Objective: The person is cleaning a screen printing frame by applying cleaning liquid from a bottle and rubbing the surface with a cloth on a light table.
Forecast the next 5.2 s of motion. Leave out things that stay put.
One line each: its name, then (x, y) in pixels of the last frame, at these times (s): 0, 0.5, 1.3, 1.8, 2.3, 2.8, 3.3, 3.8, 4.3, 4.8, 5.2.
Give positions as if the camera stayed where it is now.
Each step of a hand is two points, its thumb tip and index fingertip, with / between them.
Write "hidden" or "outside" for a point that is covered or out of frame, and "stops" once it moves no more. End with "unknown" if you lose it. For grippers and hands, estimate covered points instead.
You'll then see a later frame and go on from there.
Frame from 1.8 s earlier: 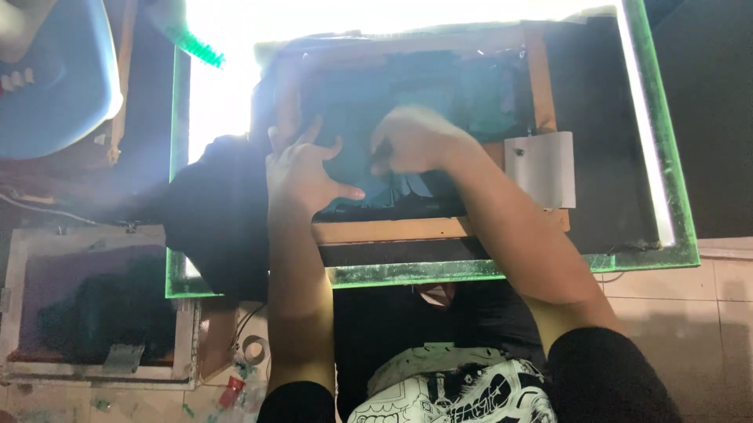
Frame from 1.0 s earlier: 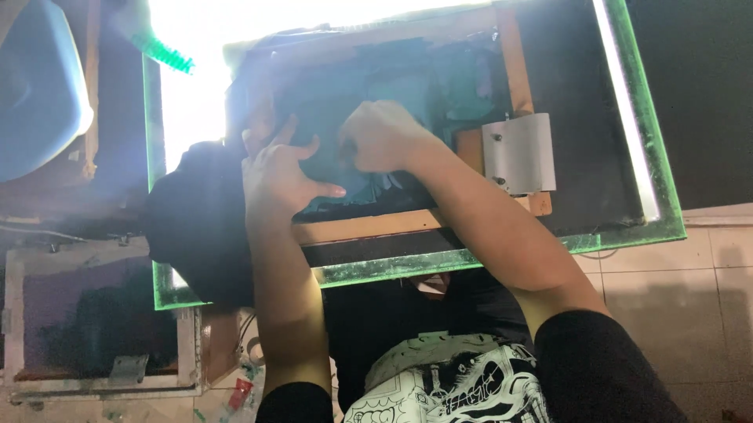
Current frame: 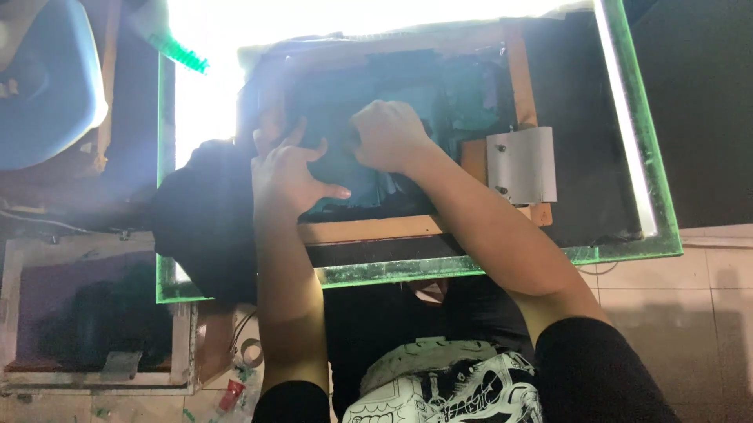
small black cleaning cloth: (356, 140) (356, 141) (356, 138) (355, 140) (353, 145) (349, 150) (351, 160) (369, 156) (387, 153) (404, 149) (386, 150)
left hand: (350, 193)/(329, 135) (331, 163)/(329, 143) (325, 158)/(325, 139) (345, 167)/(332, 133) (359, 188)/(335, 130) (335, 171)/(326, 139) (357, 190)/(331, 135) (345, 172)/(331, 135) (352, 175)/(332, 141) (383, 189)/(358, 160) (406, 201)/(383, 178)
right hand: (371, 145)/(375, 148) (370, 147)/(378, 155) (373, 148)/(376, 152) (372, 146)/(378, 153) (366, 156)/(376, 161) (363, 155)/(368, 163) (364, 164)/(364, 174) (400, 142)/(400, 152) (429, 152)/(427, 164) (418, 153)/(416, 159) (410, 151)/(410, 162)

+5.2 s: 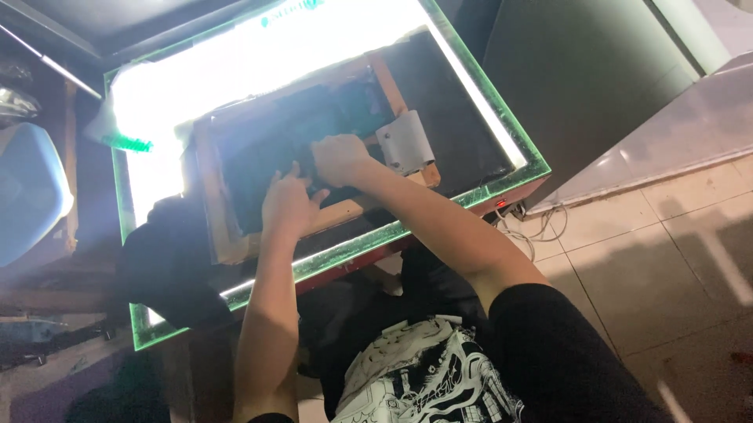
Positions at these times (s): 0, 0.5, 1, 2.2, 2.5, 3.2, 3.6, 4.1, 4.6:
small black cleaning cloth: (309, 166) (309, 170) (309, 175) (312, 172) (367, 131) (659, 121) (663, 119) (702, 105) (611, 99)
left hand: (326, 192)/(307, 183) (327, 184)/(310, 175) (334, 187)/(306, 162) (318, 190)/(310, 171) (376, 147)/(368, 88) (667, 78)/(663, 71) (664, 62)/(654, 69) (702, 65)/(701, 59) (621, 37)/(621, 54)
right hand: (329, 161)/(332, 170) (325, 163)/(326, 163) (328, 168)/(326, 165) (326, 167)/(330, 175) (371, 115)/(361, 117) (740, 75)/(744, 72) outside outside unknown

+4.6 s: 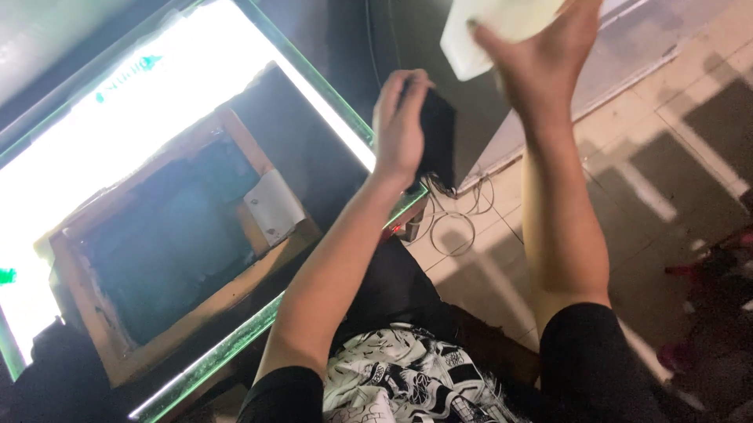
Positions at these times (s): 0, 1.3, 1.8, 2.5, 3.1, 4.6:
small black cleaning cloth: (435, 135) (68, 238) (30, 241) (56, 239) (89, 235) (52, 223)
white Unisol plastic bottle: hidden (110, 202) (132, 199) (141, 214) (137, 198) (159, 192)
left hand: (421, 77)/(432, 88) (73, 221)/(83, 206) (32, 232)/outside (61, 240)/(34, 225) (91, 232)/(40, 211) (73, 232)/(47, 222)

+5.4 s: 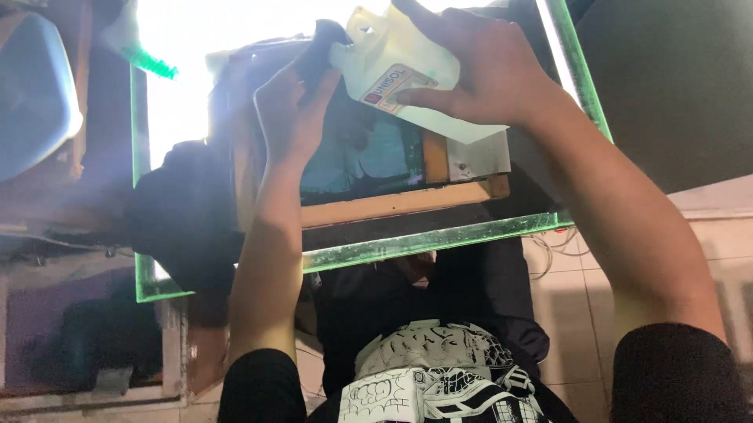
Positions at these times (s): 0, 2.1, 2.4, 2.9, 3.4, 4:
small black cleaning cloth: (321, 52) (341, 30) (379, 41) (361, 37) (280, 45) (245, 65)
white Unisol plastic bottle: (421, 80) hidden (487, 62) (476, 55) (401, 48) (375, 71)
left hand: (334, 62)/(336, 62) (345, 42)/(345, 34) (385, 52)/(388, 38) (365, 45)/(369, 45) (278, 55)/(282, 60) (251, 65)/(267, 40)

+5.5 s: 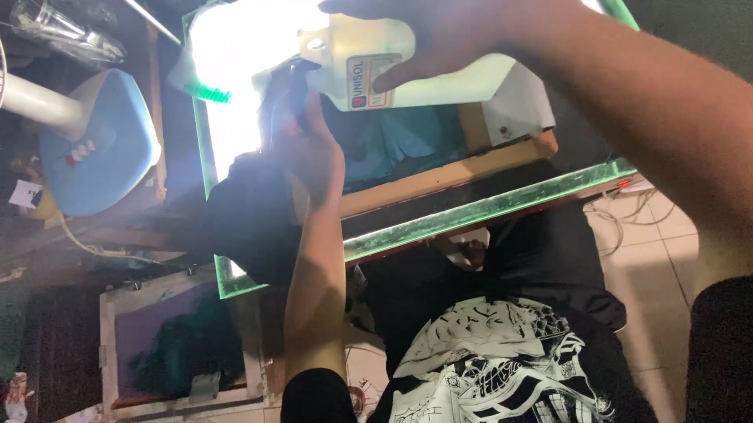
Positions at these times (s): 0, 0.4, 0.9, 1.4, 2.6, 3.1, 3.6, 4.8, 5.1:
small black cleaning cloth: (292, 89) (260, 105) (306, 84) (398, 41) (301, 120) (305, 113) hidden (325, 57) (285, 78)
white Unisol plastic bottle: (400, 65) (362, 74) (406, 68) (502, 35) hidden hidden (421, 27) (427, 56) (382, 70)
left hand: (304, 88)/(305, 64) (266, 106)/(262, 92) (314, 89)/(304, 65) (400, 47)/(397, 19) (327, 109)/(291, 122) (323, 88)/(305, 113) outside (343, 75)/(318, 43) (305, 87)/(279, 68)
right hand: (376, 95)/(347, 5) (344, 101)/(325, 43) (383, 93)/(349, 2) (474, 56)/outside unknown

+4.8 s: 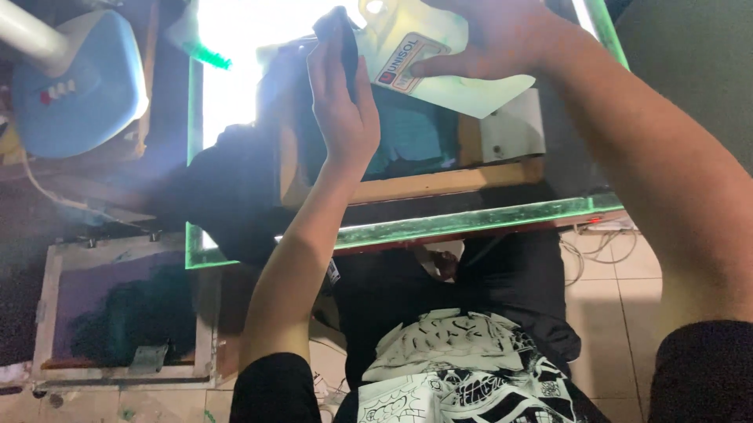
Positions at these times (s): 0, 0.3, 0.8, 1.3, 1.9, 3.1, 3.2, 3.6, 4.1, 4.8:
small black cleaning cloth: (339, 41) (295, 54) (312, 28) (363, 28) (332, 36) (400, 45) (404, 44) (398, 53) (380, 76) (377, 86)
white Unisol plastic bottle: (438, 61) (393, 66) (410, 59) (476, 50) (437, 29) outside outside outside outside outside
left hand: (354, 62)/(335, 26) (313, 68)/(290, 42) (325, 51)/(308, 8) (372, 28)/(363, 3) (333, 32)/(333, 23) (420, 37)/(421, 25) (427, 42)/(419, 26) (419, 48)/(416, 49) (406, 60)/(391, 37) (350, 70)/(347, 45)
right hand: (417, 75)/outside (371, 84)/outside (393, 78)/outside (440, 72)/outside (408, 46)/outside outside outside (590, 4)/outside (439, 55)/(462, 23) (372, 49)/(375, 45)

